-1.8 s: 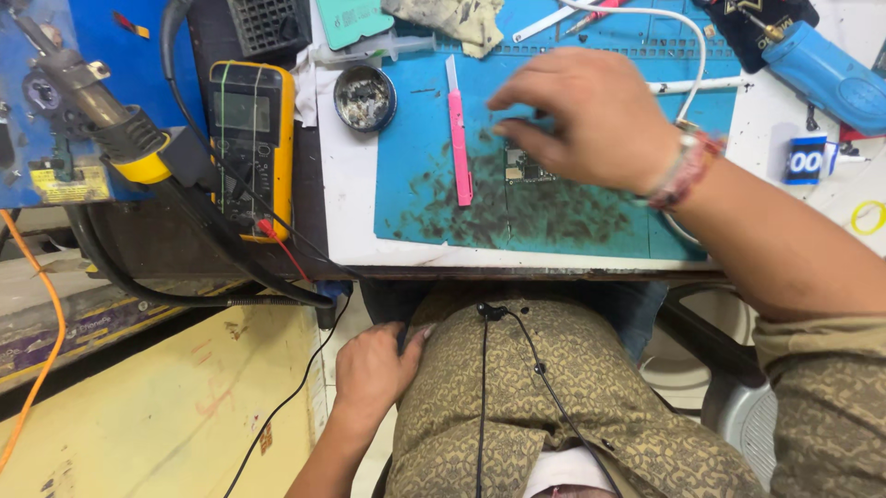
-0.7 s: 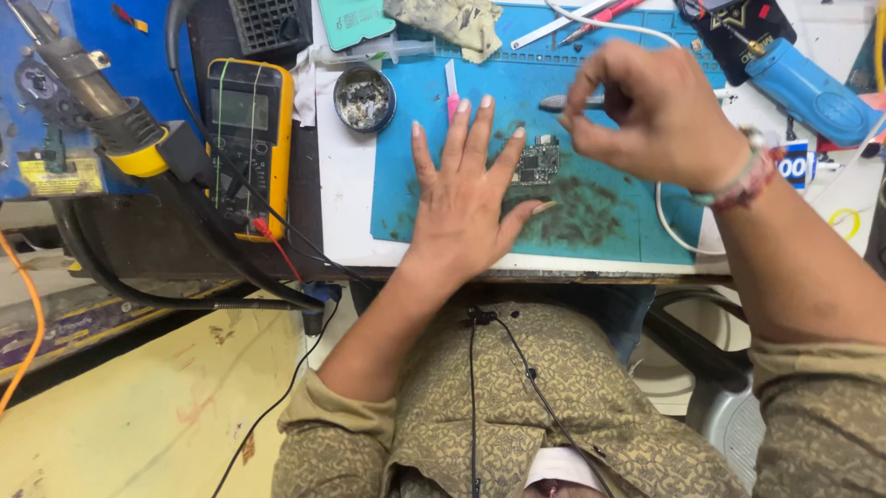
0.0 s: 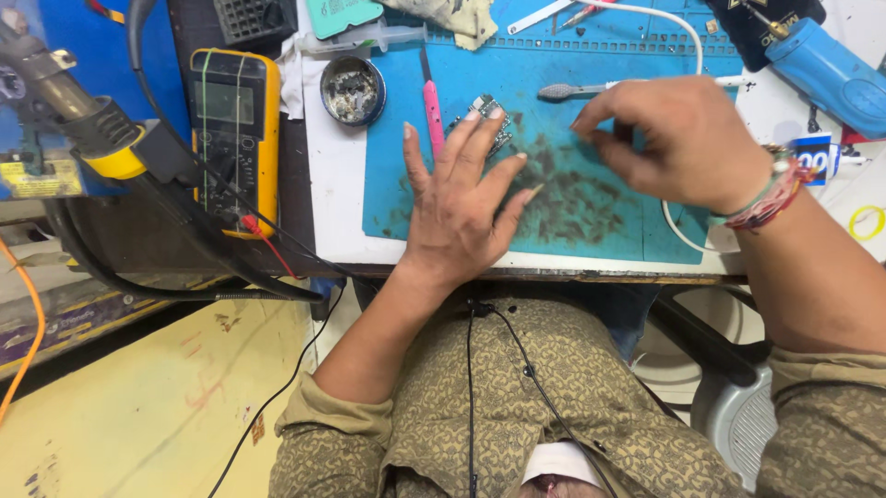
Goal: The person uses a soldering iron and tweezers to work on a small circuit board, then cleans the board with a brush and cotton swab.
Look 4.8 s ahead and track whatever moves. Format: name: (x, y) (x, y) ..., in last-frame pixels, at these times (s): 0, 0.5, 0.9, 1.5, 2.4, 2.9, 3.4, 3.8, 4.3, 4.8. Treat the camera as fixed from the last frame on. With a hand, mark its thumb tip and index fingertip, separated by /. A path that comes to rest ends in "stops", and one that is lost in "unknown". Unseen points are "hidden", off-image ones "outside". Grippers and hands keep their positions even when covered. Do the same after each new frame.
white and grey toothbrush: (641, 87) (641, 87) (644, 84) (625, 122) (631, 127) (634, 126) (640, 158) (631, 154) (633, 148) (636, 138)
left hand: (529, 194)/(518, 159) (553, 207)/(534, 151) (551, 206)/(537, 155) (579, 225)/(532, 158) (569, 214)/(539, 157) (571, 219)/(542, 160) (568, 219)/(541, 163) (568, 215)/(541, 159) (560, 209)/(540, 163) (558, 205)/(540, 161)
right hand: (596, 144)/(587, 128) (590, 161)/(571, 160) (601, 116)/(603, 96) (591, 109)/(598, 100) (550, 142)/(599, 119) (552, 138)/(600, 114) (594, 159)/(587, 138) (579, 155)/(576, 141) (580, 140)/(574, 124) (584, 130)/(579, 119)

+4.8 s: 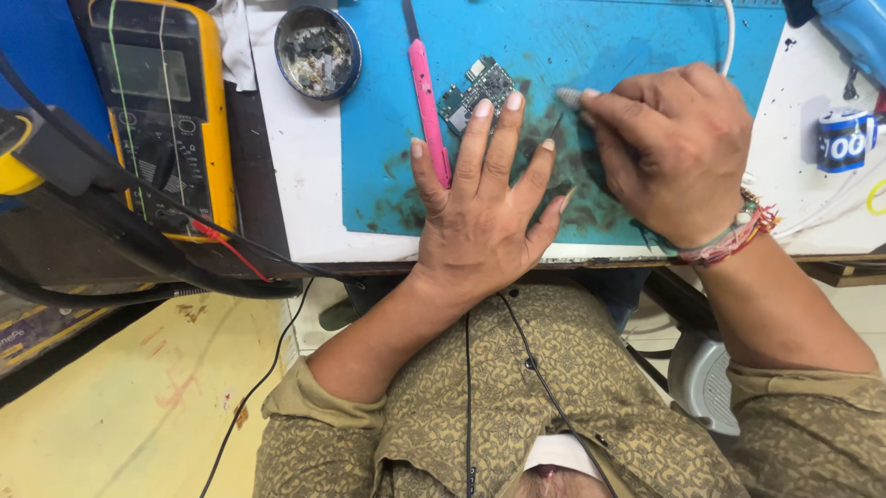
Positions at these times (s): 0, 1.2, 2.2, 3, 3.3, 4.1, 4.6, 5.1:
white and grey toothbrush: (656, 123) (644, 150) (687, 94) stops
left hand: (562, 200)/(542, 149) (563, 201)/(546, 148) (561, 202)/(545, 148) (560, 207)/(535, 149) (566, 203)/(543, 130) (562, 204)/(533, 123) (531, 169)/(548, 158) (533, 169)/(544, 161)
right hand: (598, 115)/(593, 103) (581, 150)/(577, 134) (572, 125)/(566, 103) (580, 146)/(585, 131) (587, 126)/(599, 112) (569, 136)/(573, 113) (577, 165)/(588, 134) (583, 147)/(603, 110)

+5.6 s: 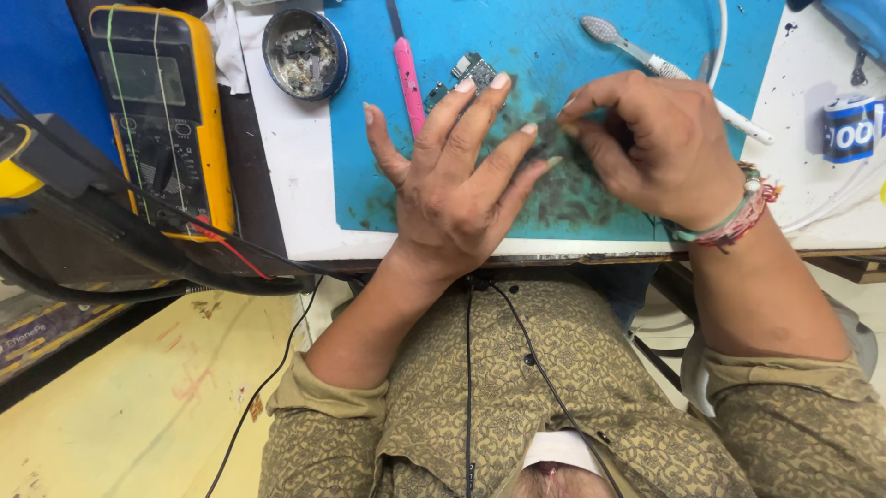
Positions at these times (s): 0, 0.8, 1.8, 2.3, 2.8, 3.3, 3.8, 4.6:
pink utility knife: (411, 91) (411, 91) (411, 91) (411, 91) (411, 91) (411, 91) (411, 91) (547, 118)
left hand: (535, 166)/(531, 140) (551, 186)/(530, 136) (553, 187)/(538, 135) (552, 185)/(536, 133) (548, 182)/(533, 132) stops
right hand: (572, 123)/(581, 111) (594, 71)/(606, 57) unknown

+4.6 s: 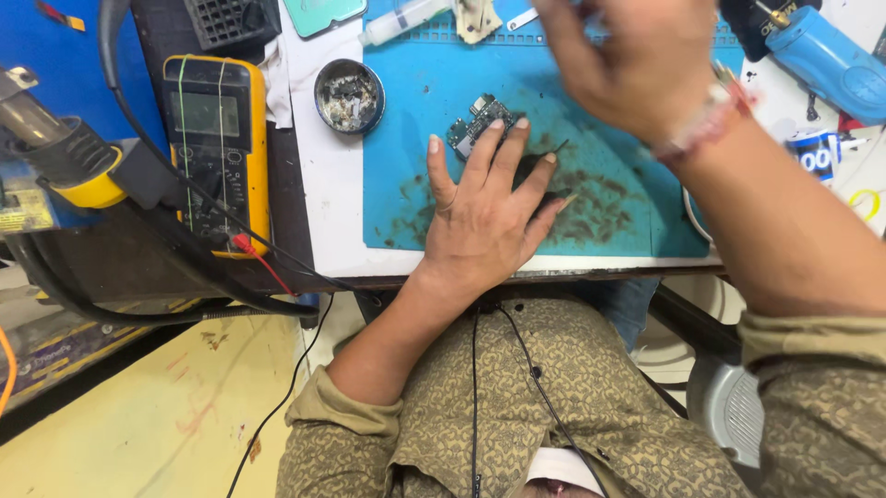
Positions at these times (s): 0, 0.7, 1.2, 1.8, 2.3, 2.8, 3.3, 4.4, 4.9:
pink utility knife: (560, 149) (665, 171) (662, 177) (657, 181) (662, 179) (642, 195) (647, 191) (670, 164) (675, 172)
right hand: outside/(553, 4) (590, 151)/(598, 151) (589, 151)/(595, 144) (589, 153)/(592, 149) (593, 148)/(601, 143) (580, 159)/(587, 154) (580, 157)/(585, 152) (605, 133)/(612, 125) (605, 145)/(611, 143)

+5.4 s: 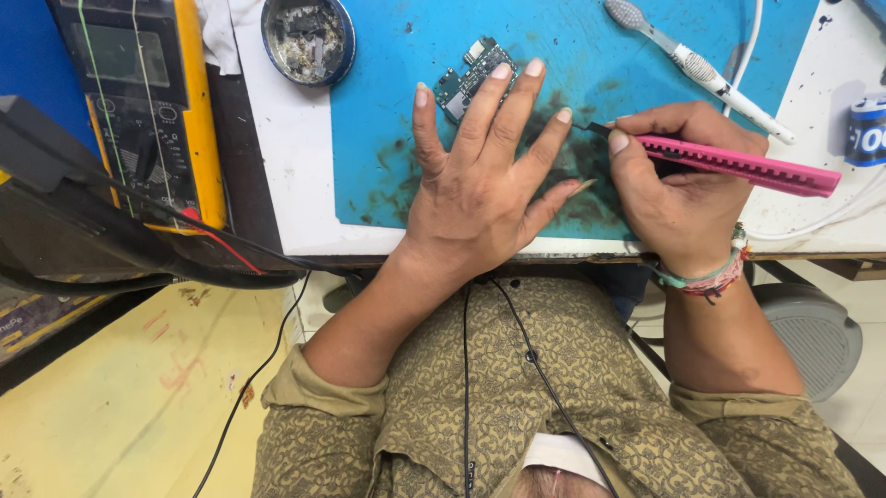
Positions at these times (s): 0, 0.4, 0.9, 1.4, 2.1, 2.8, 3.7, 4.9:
pink utility knife: (714, 159) (713, 160) (707, 162) (695, 171) (702, 169) (682, 175) (702, 172) (689, 175)
right hand: (624, 130)/(632, 127) (623, 140)/(630, 127) (616, 134)/(621, 125) (614, 143)/(616, 131) (616, 141)/(616, 133) (607, 147)/(607, 133) (622, 143)/(619, 140) (609, 144)/(610, 138)

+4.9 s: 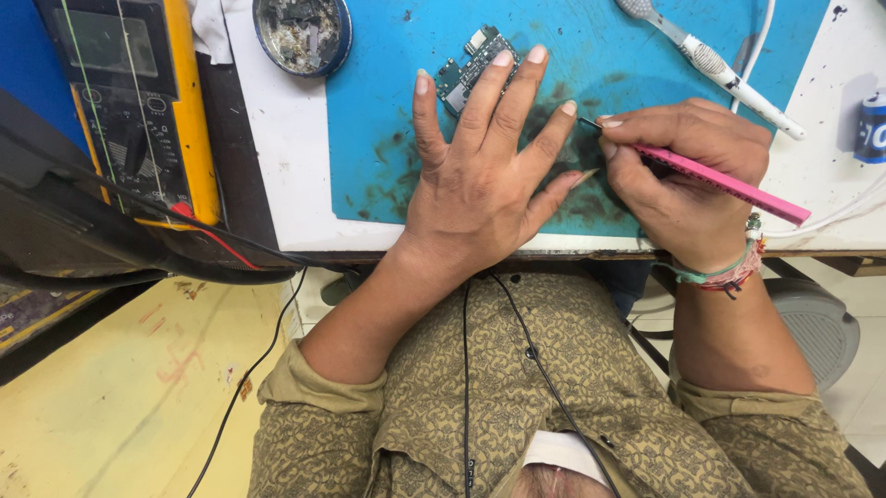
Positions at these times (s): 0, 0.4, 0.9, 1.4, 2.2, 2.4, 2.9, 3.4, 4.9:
pink utility knife: (696, 170) (697, 169) (683, 171) (682, 170) (676, 166) (675, 166) (670, 169) (677, 168) (675, 176)
right hand: (614, 138)/(615, 132) (613, 137)/(615, 131) (606, 137)/(606, 125) (603, 136)/(601, 119) (594, 133)/(599, 113) (593, 135)/(598, 113) (590, 134)/(592, 117) (597, 133)/(597, 122) (595, 137)/(601, 131)

